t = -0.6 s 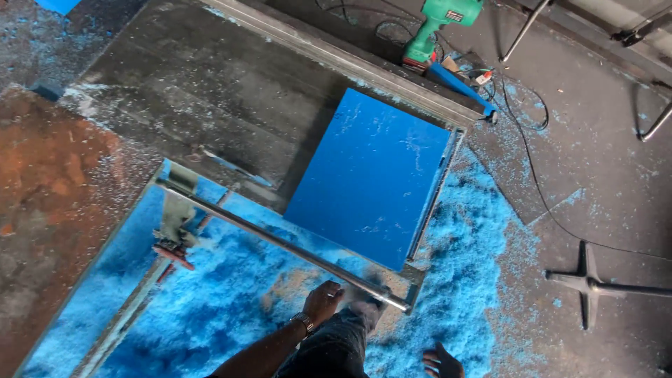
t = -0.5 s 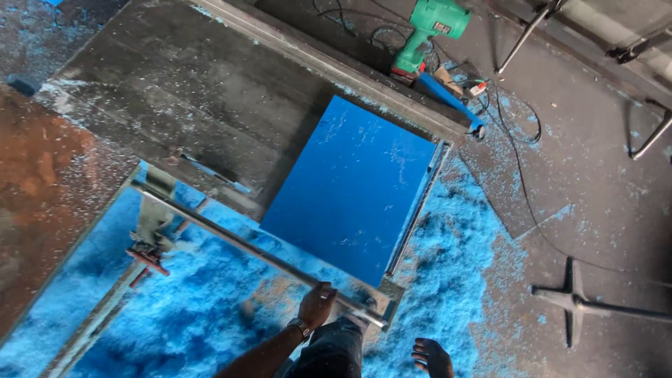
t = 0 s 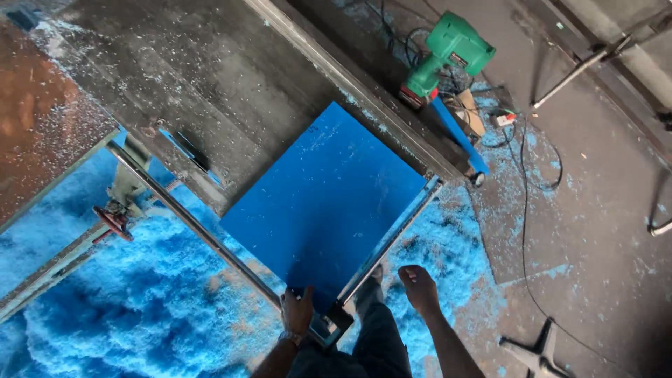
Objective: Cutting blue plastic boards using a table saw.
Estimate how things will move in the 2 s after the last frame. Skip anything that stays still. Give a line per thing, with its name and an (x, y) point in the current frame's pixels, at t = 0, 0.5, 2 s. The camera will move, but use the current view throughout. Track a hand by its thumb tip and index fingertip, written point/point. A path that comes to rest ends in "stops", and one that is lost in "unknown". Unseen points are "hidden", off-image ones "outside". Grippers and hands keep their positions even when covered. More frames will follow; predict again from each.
blue plastic board: (323, 205) (327, 180) (342, 185)
left hand: (310, 290)/(292, 287) (316, 283)/(294, 293) (316, 252)/(295, 271)
right hand: (401, 271)/(404, 269) (338, 131)/(345, 110) (415, 191)/(418, 210)

